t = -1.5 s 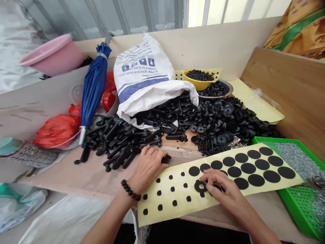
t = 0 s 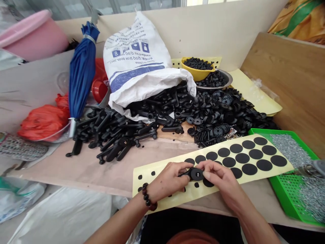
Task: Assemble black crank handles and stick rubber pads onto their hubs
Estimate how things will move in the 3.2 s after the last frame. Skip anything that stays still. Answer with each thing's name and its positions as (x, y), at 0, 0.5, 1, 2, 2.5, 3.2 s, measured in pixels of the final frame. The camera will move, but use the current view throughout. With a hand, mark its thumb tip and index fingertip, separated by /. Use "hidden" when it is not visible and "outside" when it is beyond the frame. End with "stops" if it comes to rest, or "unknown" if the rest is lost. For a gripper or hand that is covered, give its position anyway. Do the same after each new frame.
black crank handle: (189, 174) (188, 174) (188, 174) (185, 173) (179, 176) (120, 211)
round black rubber pad: (197, 174) (196, 174) (196, 174) (193, 175) (188, 176) (129, 209)
left hand: (189, 179)/(199, 169) (189, 179)/(197, 167) (192, 177)/(197, 168) (190, 175)/(192, 170) (185, 178)/(188, 170) (126, 215)/(134, 200)
right hand: (204, 172)/(208, 178) (202, 171)/(207, 177) (202, 172)/(206, 177) (199, 174)/(200, 179) (203, 170)/(196, 170) (176, 197)/(171, 181)

